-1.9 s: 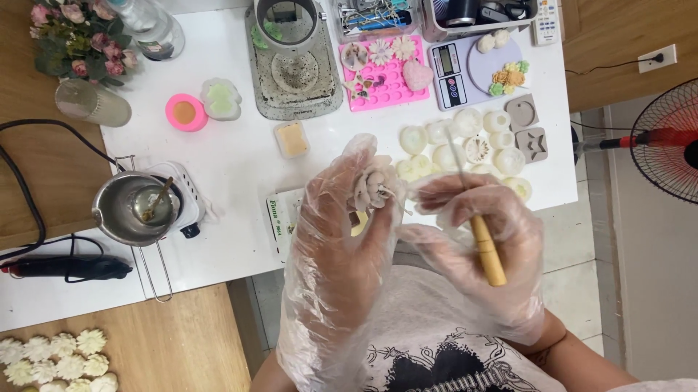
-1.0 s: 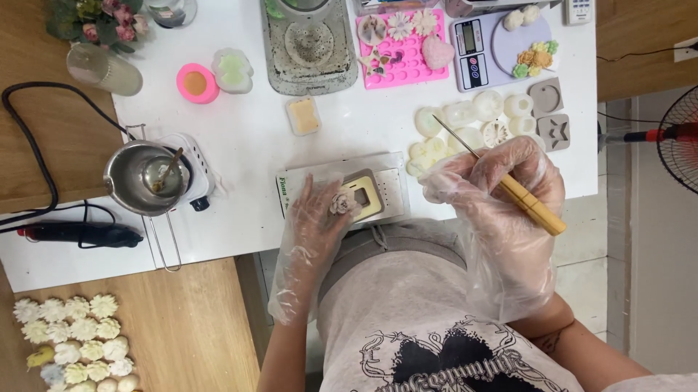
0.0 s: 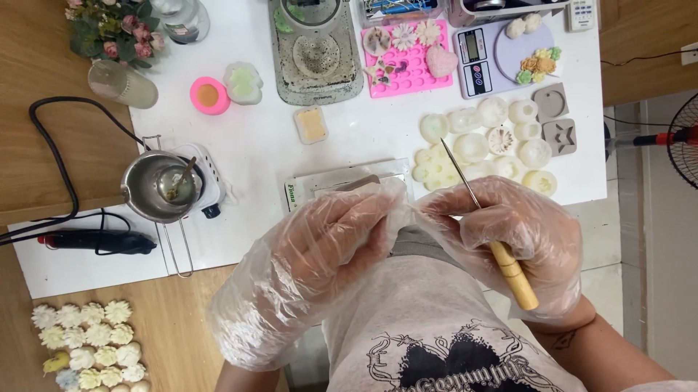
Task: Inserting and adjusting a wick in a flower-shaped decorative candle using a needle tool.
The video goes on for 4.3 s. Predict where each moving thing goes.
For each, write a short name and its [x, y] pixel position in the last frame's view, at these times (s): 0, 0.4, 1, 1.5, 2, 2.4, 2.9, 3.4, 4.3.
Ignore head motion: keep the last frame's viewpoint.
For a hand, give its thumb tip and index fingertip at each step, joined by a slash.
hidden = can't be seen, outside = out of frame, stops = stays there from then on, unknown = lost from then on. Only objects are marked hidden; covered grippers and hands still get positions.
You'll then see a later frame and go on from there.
wooden-handled needle tool: [496, 246] [486, 217] [458, 226] [399, 241] [347, 226] [256, 254] [206, 240] [127, 236] [150, 256]
short white wick: [410, 206] [385, 195] [383, 191] [317, 205] [250, 219] [179, 238] [140, 230] [106, 226] [142, 223]
left hand: [384, 226]/[390, 191] [379, 216]/[367, 181] [360, 223]/[368, 186] [324, 211]/[306, 177] [247, 245]/[233, 216] [163, 243]/[174, 223] [135, 245]/[163, 213] [104, 237]/[111, 223] [140, 236]/[144, 215]
right hand: [425, 224]/[472, 232] [424, 217]/[458, 215] [401, 216]/[433, 219] [341, 214]/[380, 232] [298, 227]/[325, 229] [218, 255]/[239, 259] [175, 240]/[196, 243] [116, 239]/[138, 223] [130, 241]/[138, 250]

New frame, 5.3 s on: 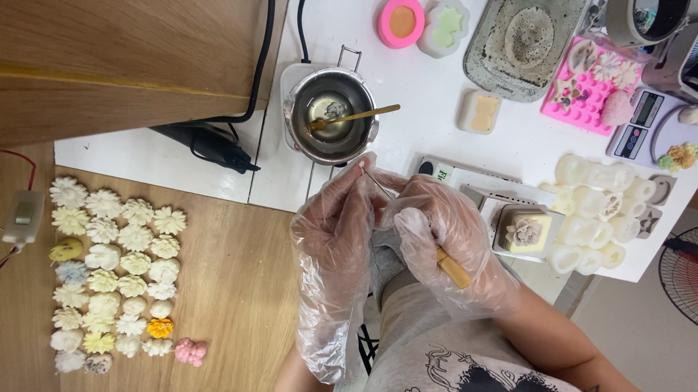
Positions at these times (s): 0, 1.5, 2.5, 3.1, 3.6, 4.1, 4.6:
right hand: [397, 215]/[398, 219] [393, 202]/[395, 214] [392, 208]/[397, 217] [394, 209]/[398, 219] [379, 221]/[396, 218] stops

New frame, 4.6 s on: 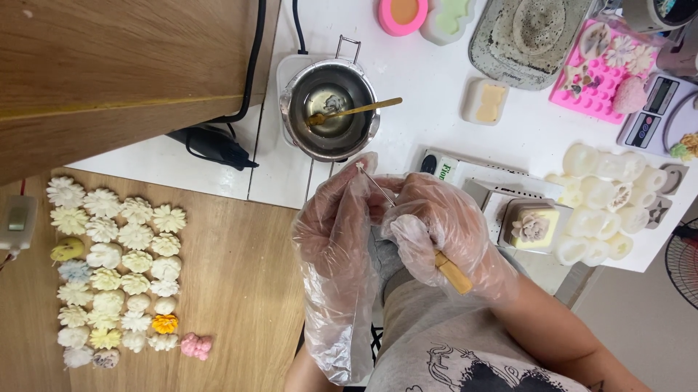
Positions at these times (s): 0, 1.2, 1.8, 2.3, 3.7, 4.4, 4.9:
wooden-handled needle tool: [438, 258] [553, 353] outside outside outside outside [692, 174]
short white wick: [359, 166] [399, 221] [469, 272] [543, 326] [676, 354] [652, 325] [552, 272]
left hand: [352, 189]/[361, 165] [395, 227]/[415, 226] [487, 317]/[499, 302] [547, 335]/[560, 322] [692, 364]/[677, 338] [661, 342]/[650, 320] [563, 285]/[550, 262]
right hand: [385, 226]/[403, 226] [463, 299]/[471, 297] [548, 329]/[531, 311] outside outside outside [656, 154]/[658, 151]

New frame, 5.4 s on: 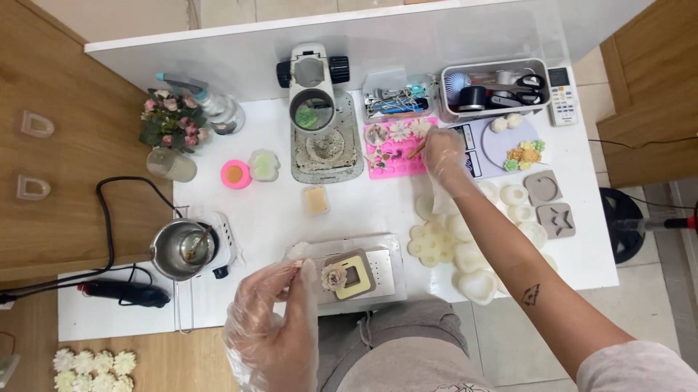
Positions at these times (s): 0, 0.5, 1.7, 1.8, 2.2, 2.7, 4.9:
wooden-handled needle tool: [417, 150] [439, 177] [430, 190] stops
short white wick: [297, 264] hidden hidden hidden [362, 247] hidden hidden
left hand: [310, 272]/[303, 265] [336, 260]/[331, 256] [347, 265]/[347, 275] [344, 262]/[346, 273] [346, 253]/[358, 271] [351, 241]/[363, 271] [344, 368]/outside
right hand: [431, 143]/[432, 142] [452, 168]/[449, 164] [362, 254]/[358, 258] [360, 254]/[354, 264] [383, 232]/[357, 237] [362, 280]/[366, 254] [373, 341]/[413, 298]

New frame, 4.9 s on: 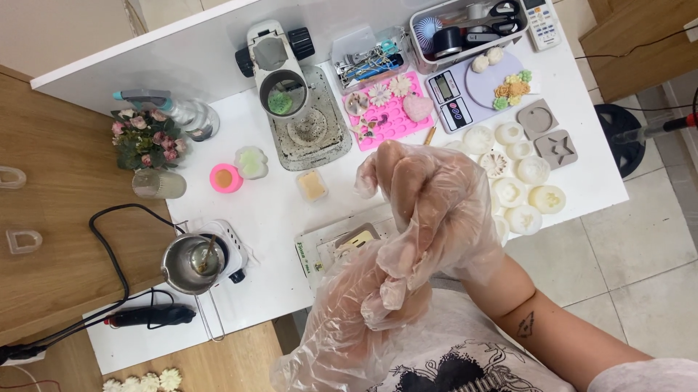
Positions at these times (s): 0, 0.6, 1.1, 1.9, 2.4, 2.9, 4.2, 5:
short white wick: hidden [391, 241] [395, 239] [402, 235] [394, 233] hidden [380, 221] [382, 225]
left hand: [380, 337]/[392, 360] [372, 243]/[389, 278] [387, 262]/[381, 255] [385, 257]/[383, 260] [386, 252]/[378, 251] [380, 246]/[368, 234] [362, 230]/[384, 247] [365, 228]/[384, 246]
right hand: [406, 298]/[434, 250] [451, 229]/[417, 200] [394, 296]/[417, 257] [405, 273]/[398, 239] [411, 225]/[431, 212] [375, 232]/[391, 225] [392, 234]/[374, 206] [416, 199]/[415, 185]

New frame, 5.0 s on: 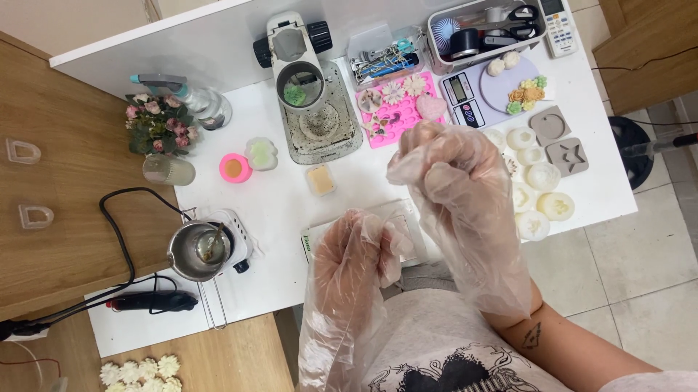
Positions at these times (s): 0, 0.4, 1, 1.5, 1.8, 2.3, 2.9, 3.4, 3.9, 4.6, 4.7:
short white wick: [387, 219] [380, 200] [376, 207] hidden hidden hidden [338, 246] hidden hidden [359, 254] [352, 265]
left hand: [370, 221]/[388, 240] [368, 220]/[385, 226] [359, 228]/[376, 234] [355, 245]/[359, 256] [325, 262]/[340, 262] [327, 255]/[348, 251] [322, 249]/[339, 265] [319, 260]/[332, 258] [309, 272]/[319, 278] [316, 277]/[332, 281] [325, 284]/[332, 269]
right hand: [427, 190]/[425, 177] [407, 174]/[415, 181] [405, 164]/[407, 167] [379, 249]/[368, 235] [363, 250]/[367, 243] [358, 241]/[364, 242] [353, 241]/[359, 243] [348, 246]/[351, 248] [331, 261]/[339, 262] [370, 242]/[388, 259] [364, 257]/[375, 262]

